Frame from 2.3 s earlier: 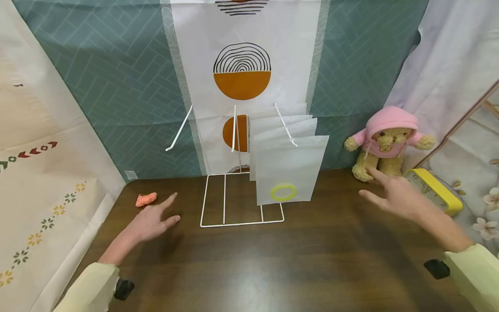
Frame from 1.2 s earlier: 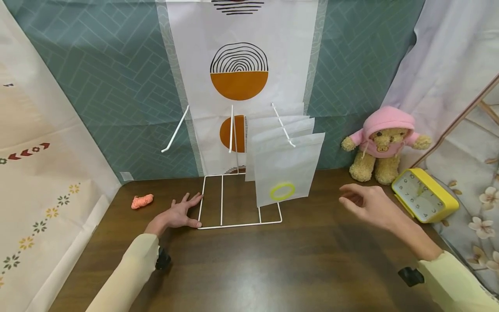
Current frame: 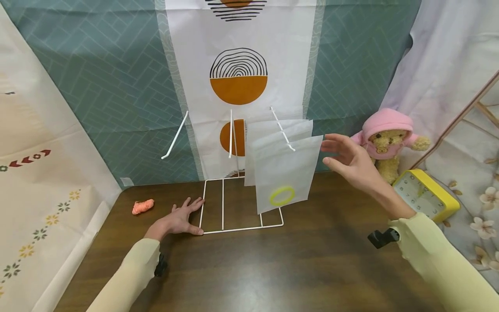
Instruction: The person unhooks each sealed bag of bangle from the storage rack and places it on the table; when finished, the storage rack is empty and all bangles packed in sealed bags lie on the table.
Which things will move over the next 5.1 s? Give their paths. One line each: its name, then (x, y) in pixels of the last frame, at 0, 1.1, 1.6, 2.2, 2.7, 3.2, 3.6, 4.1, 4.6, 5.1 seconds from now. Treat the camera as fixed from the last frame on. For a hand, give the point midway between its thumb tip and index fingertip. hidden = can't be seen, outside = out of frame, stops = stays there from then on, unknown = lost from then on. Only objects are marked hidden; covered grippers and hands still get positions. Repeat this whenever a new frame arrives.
sealed bag with yellow bangle: (287, 175) (289, 175) (287, 175) (288, 176) (289, 179) (291, 182) (293, 186) (293, 186) (315, 189) (346, 195)
right hand: (323, 148) (308, 146) (300, 148) (296, 147) (298, 149) (301, 151) (304, 153) (304, 154) (327, 159) (362, 165)

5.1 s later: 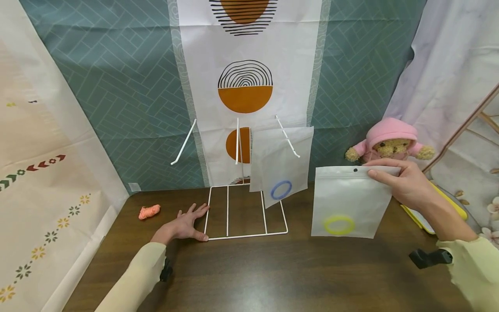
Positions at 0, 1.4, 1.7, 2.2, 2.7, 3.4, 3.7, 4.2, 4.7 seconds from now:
sealed bag with yellow bangle: (351, 201) (345, 205) (343, 206) (342, 209) (338, 205) (332, 206) stops
right hand: (366, 171) (354, 170) (351, 171) (348, 173) (342, 175) (332, 178) (330, 178) (331, 175) (338, 172)

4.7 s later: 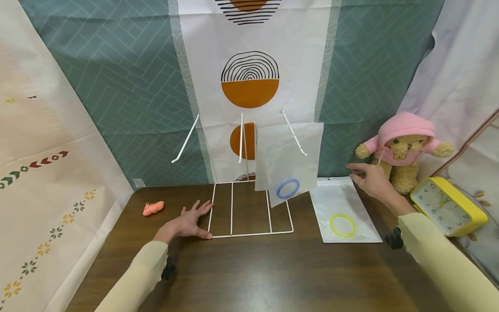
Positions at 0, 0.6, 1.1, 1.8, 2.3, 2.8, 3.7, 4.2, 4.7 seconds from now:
right hand: (347, 171) (340, 155) (334, 143) (328, 132) (325, 129) (323, 132) (308, 137) (302, 138) (302, 139)

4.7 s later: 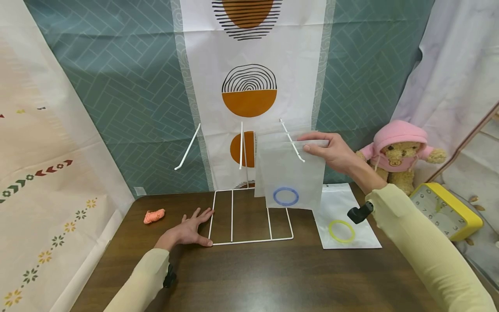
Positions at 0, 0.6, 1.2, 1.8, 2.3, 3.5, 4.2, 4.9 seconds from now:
sealed bag with blue bangle: (294, 174) (297, 179) (298, 185) (300, 189) (306, 194) (353, 234) (381, 282) (361, 262)
right hand: (299, 145) (301, 146) (305, 151) (308, 157) (316, 161) (370, 205) (401, 237) (371, 216)

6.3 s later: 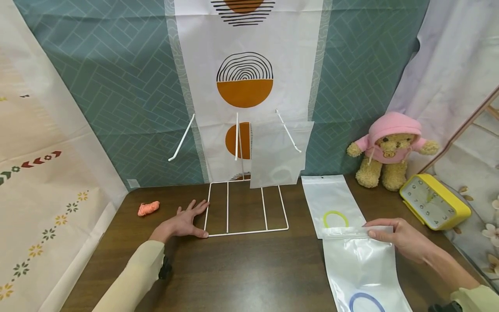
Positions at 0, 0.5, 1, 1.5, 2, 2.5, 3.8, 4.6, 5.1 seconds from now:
right hand: (365, 233) (363, 237) (362, 240) (359, 242) (359, 244) (361, 243) (360, 243) (357, 227) (334, 185)

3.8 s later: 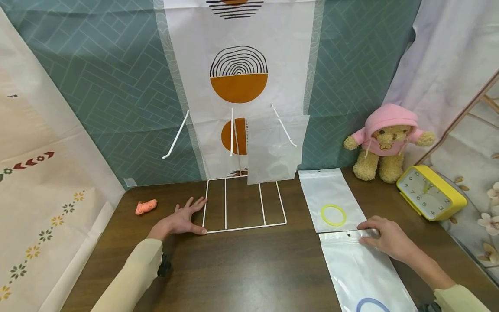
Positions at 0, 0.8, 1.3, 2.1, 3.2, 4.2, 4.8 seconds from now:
right hand: (357, 237) (354, 220) (331, 180) (312, 133) (302, 120) (293, 120) (287, 121)

